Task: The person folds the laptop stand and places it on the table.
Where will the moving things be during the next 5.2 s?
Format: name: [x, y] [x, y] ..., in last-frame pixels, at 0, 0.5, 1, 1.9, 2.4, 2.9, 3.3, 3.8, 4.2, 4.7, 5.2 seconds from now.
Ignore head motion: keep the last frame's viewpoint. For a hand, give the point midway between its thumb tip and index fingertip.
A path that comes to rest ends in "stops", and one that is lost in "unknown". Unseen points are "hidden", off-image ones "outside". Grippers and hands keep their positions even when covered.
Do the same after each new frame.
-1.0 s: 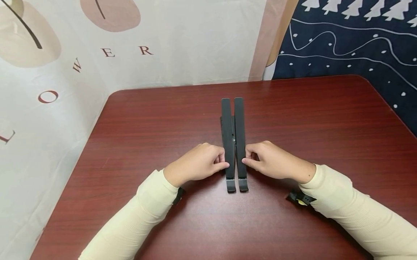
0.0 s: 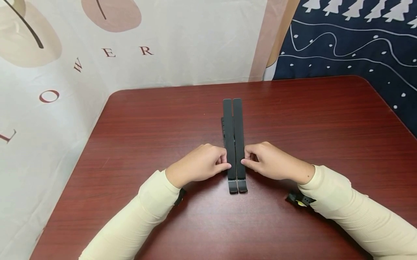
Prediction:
left hand: [220, 169] [221, 169] [220, 169] [221, 170] [221, 171] [220, 171] [220, 170] [218, 166] [216, 163] [214, 160] [213, 158]
right hand: [240, 164] [240, 164] [240, 165] [237, 129] [232, 102] [230, 106] [233, 106] [238, 107] [244, 108] [250, 111] [255, 115]

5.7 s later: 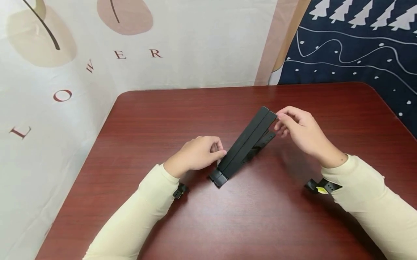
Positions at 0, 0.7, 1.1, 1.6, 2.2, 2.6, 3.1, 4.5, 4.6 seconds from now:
black folding laptop stand: [246, 145] [246, 145] [247, 145] [247, 145] [245, 142] [244, 141] [244, 138] stops
left hand: [218, 155] [225, 161] [227, 164] [226, 162] [222, 156] [220, 152] [219, 145] [218, 137] [218, 137]
right hand: [269, 118] [265, 133] [262, 136] [262, 136] [264, 138] [267, 141] [270, 145] [272, 150] [271, 150]

